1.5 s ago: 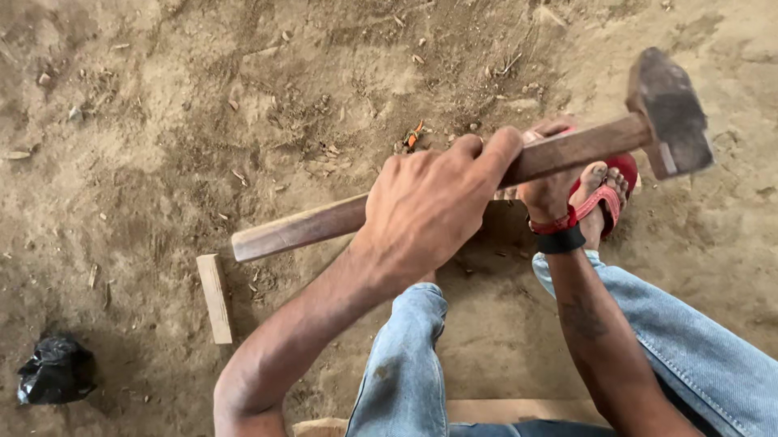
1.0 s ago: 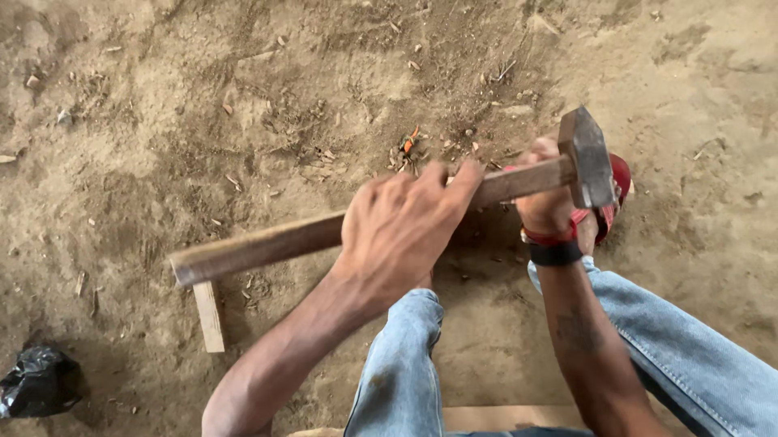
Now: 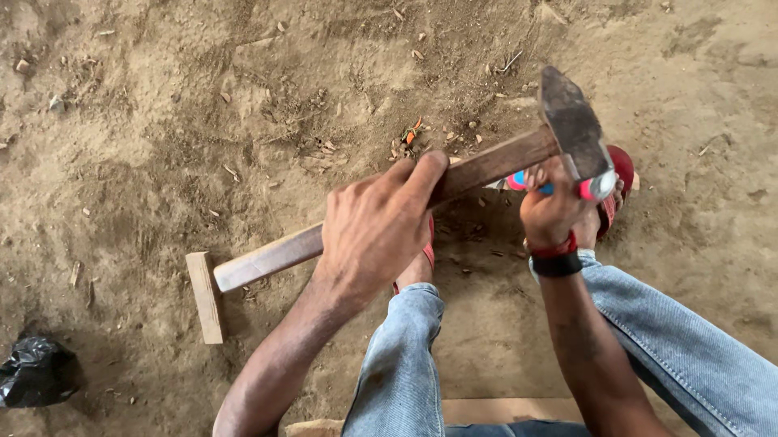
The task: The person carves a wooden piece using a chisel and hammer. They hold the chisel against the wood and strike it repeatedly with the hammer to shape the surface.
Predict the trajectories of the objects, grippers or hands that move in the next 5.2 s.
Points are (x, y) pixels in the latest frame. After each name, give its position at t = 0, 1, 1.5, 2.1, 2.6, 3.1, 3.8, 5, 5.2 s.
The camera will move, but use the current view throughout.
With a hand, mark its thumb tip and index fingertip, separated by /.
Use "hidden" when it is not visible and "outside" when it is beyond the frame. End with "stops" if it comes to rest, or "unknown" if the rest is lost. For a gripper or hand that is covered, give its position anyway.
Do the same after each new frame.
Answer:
wooden-handled hammer: (419, 197) (371, 202) (339, 214) (352, 219) (347, 230) (351, 239) (529, 202) (474, 178) (616, 202)
pink and blue chisel: (550, 182) (601, 120) (533, 163) (530, 168) (564, 174) (553, 213) (554, 222) (540, 215) (568, 219)
notched wooden piece: (517, 183) (517, 183) (516, 179) (515, 211) (529, 218) stops
left hand: (415, 206)/(433, 169) (392, 213)/(381, 165) (357, 223)/(345, 182) (370, 226)/(356, 192) (367, 237)/(350, 205) (363, 250)/(357, 208) (526, 220)/(528, 191) (567, 190)/(573, 170) (602, 210)/(620, 185)
right hand: (556, 162)/(555, 171) (610, 114)/(596, 115) (464, 200)/(464, 166) (466, 216)/(468, 190) (627, 139)/(610, 149) (622, 191)/(602, 204) (604, 201)/(591, 202) (558, 200)/(553, 206) (549, 197)/(548, 194)

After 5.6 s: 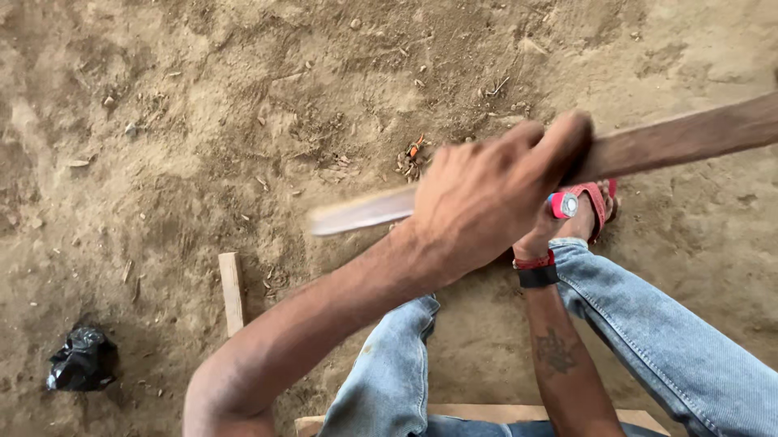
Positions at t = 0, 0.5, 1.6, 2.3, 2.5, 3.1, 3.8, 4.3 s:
wooden-handled hammer: (559, 164) (505, 187) (416, 182) (408, 190) (401, 190) (399, 194) (388, 200) (395, 198)
pink and blue chisel: (550, 206) hidden (541, 195) (538, 197) (538, 191) (542, 196) (537, 196) (532, 209)
left hand: (532, 184)/(535, 162) (498, 205)/(497, 174) (423, 193)/(419, 162) (421, 199)/(415, 170) (418, 199)/(410, 172) (421, 203)/(411, 172) (410, 204)/(401, 180) (426, 201)/(417, 178)
right hand: (535, 194)/(548, 176) (482, 192)/(501, 169) (592, 159)/(584, 179) (595, 165)/(584, 183) (595, 159)/(584, 180) (600, 162)/(588, 182) (595, 165)/(584, 183) (587, 185)/(575, 200)

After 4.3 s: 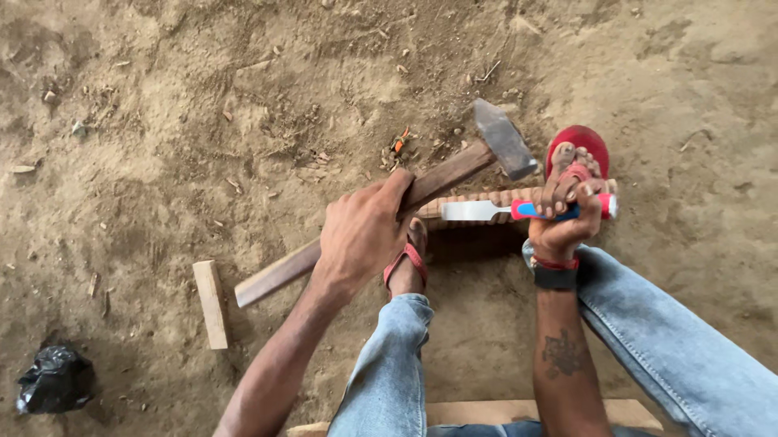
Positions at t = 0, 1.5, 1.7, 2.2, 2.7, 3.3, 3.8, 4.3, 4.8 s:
wooden-handled hammer: (383, 211) (417, 208) (528, 212) (437, 191) (438, 193) (544, 146) (444, 152) (479, 172) (402, 185)
pink and blue chisel: (529, 210) (521, 218) (522, 207) (525, 181) (521, 188) (580, 174) (535, 186) (559, 180) (499, 183)
left hand: (418, 214)/(407, 188) (520, 204)/(526, 182) (517, 218)/(536, 195) (437, 211)/(443, 166) (450, 201)/(453, 165) (576, 145)/(576, 129) (549, 167)/(552, 144) (528, 168)/(527, 148) (480, 177)/(482, 157)
right hand: (588, 185)/(574, 200) (522, 193)/(540, 167) (495, 185)/(494, 174) (577, 147)/(568, 161) (562, 157)/(555, 171) (567, 166)/(558, 147) (549, 158)/(569, 143) (546, 159)/(546, 140) (492, 155)/(506, 145)

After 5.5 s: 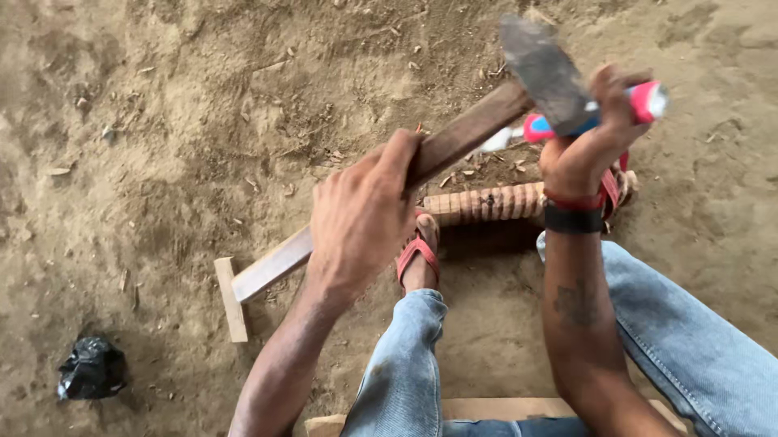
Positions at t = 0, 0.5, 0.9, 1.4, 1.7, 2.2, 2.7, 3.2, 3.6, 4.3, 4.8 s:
wooden-handled hammer: (407, 174) (407, 193) (409, 203) (565, 193) (553, 191) (458, 209) (410, 216) (422, 208) (415, 204) (407, 210) (407, 212)
pink and blue chisel: (565, 123) (545, 176) (538, 185) (535, 196) (533, 202) (540, 203) (548, 203) (535, 152) (546, 175) (544, 178) (539, 179)
left hand: (409, 180)/(409, 157) (420, 208)/(410, 167) (419, 213)/(419, 181) (582, 190)/(594, 167) (620, 185)/(626, 164) (548, 196)/(547, 178) (481, 206)/(491, 182) (428, 210)/(438, 183) (421, 212)/(426, 171) (421, 218)/(421, 183) (418, 217)/(422, 181)
right hand: (614, 90)/(616, 90) (591, 138)/(585, 157) (587, 150)/(577, 168) (568, 181)/(564, 189) (555, 188)/(554, 191) (541, 184)/(544, 178) (527, 183)/(539, 174) (568, 132)/(574, 135) (595, 132)/(594, 141) (591, 139)/(595, 153) (582, 140)/(588, 154)

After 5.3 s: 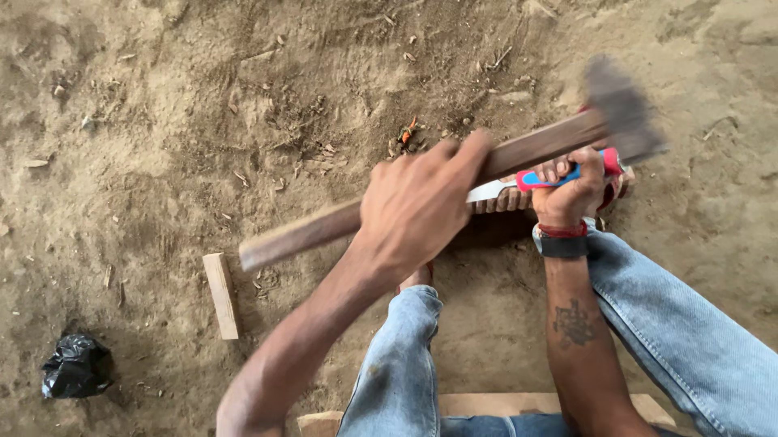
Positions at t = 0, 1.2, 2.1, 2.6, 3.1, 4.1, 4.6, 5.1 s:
wooden-handled hammer: (450, 177) (476, 170) (475, 193) (400, 201) (400, 179) (393, 186) (407, 183) (475, 138)
pink and blue chisel: (537, 178) (555, 178) (533, 180) (520, 181) (556, 145) (542, 176) (537, 180) (538, 183)
left hand: (456, 182)/(475, 154) (555, 156)/(556, 133) (522, 176)/(527, 148) (477, 181)/(483, 160) (423, 159)/(435, 143) (407, 192)/(421, 140) (426, 182)/(440, 140) (585, 165)/(585, 149)
right hand: (580, 148)/(577, 162) (569, 146)/(580, 128) (563, 156)/(548, 143) (520, 157)/(533, 153) (619, 116)/(607, 127) (600, 141)/(587, 158) (587, 150)/(578, 167) (571, 152)/(572, 138)

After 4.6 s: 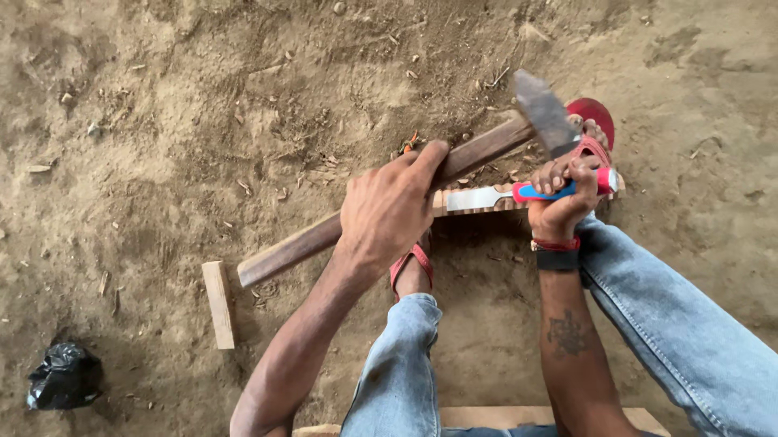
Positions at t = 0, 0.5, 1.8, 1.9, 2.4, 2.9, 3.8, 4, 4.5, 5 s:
wooden-handled hammer: (411, 191) (475, 149) (394, 206) (399, 208) (399, 178) (391, 196) (486, 145) (499, 140) (503, 154) (470, 139)
pink and blue chisel: (532, 192) (533, 195) (515, 199) (520, 193) (554, 158) (527, 177) (591, 172) (592, 169) (527, 189) (538, 173)
left hand: (428, 190)/(443, 150) (579, 176)/(578, 161) (463, 189)/(473, 167) (455, 192)/(465, 171) (400, 183)/(416, 142) (404, 196)/(421, 154) (582, 146)/(583, 129) (574, 145)/(573, 135) (582, 164)/(577, 139) (509, 130)/(524, 93)
right hand: (580, 163)/(571, 179) (564, 166)/(565, 153) (524, 176)/(538, 168) (522, 181)/(530, 165) (613, 122)/(600, 126) (576, 139)/(570, 136) (582, 147)/(574, 138) (574, 151)/(565, 131) (568, 157)/(559, 145) (575, 137)/(569, 151)

